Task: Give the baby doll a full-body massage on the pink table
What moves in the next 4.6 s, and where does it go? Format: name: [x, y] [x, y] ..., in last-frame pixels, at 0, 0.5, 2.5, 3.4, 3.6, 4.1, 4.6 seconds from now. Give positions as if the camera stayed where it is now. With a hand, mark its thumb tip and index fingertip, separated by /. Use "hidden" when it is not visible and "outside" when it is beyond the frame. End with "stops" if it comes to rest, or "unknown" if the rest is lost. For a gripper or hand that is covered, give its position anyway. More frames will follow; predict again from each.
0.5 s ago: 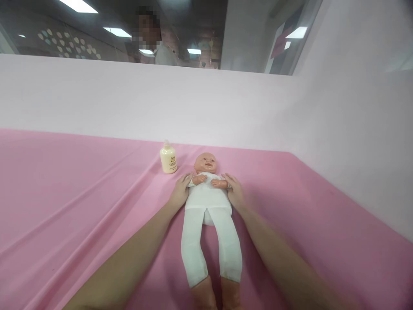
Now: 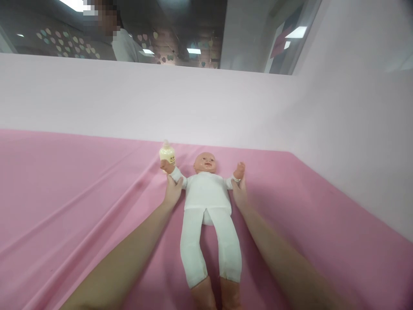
left hand: [182, 177]/[176, 171] [175, 172]/[162, 163] [181, 176]/[175, 164] [180, 177]/[173, 167] [179, 176]/[171, 167] [188, 181]/[188, 168] [188, 182]/[193, 170]
right hand: [233, 180]/[240, 169] [240, 179]/[250, 168] [237, 178]/[241, 166] [239, 177]/[244, 168] [241, 178]/[249, 168] [234, 178]/[232, 168] [228, 184]/[225, 172]

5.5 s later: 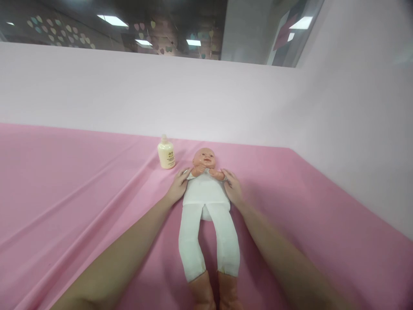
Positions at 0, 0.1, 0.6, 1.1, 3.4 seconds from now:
right hand: [227, 183]/[221, 169] [227, 183]/[221, 169] [227, 182]/[220, 169] [227, 180]/[220, 170] [232, 174]/[230, 164]

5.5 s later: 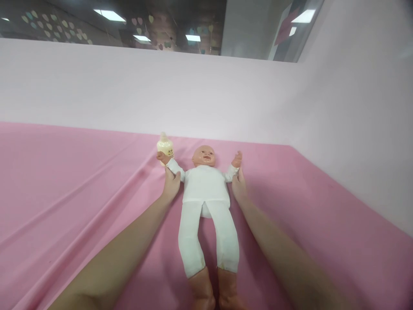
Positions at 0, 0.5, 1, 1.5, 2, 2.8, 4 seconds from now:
right hand: [234, 175]/[241, 162] [228, 177]/[226, 165] [224, 175]/[226, 164] [226, 177]/[224, 167] [227, 176]/[224, 169] [238, 172]/[239, 171] [233, 171]/[232, 168]

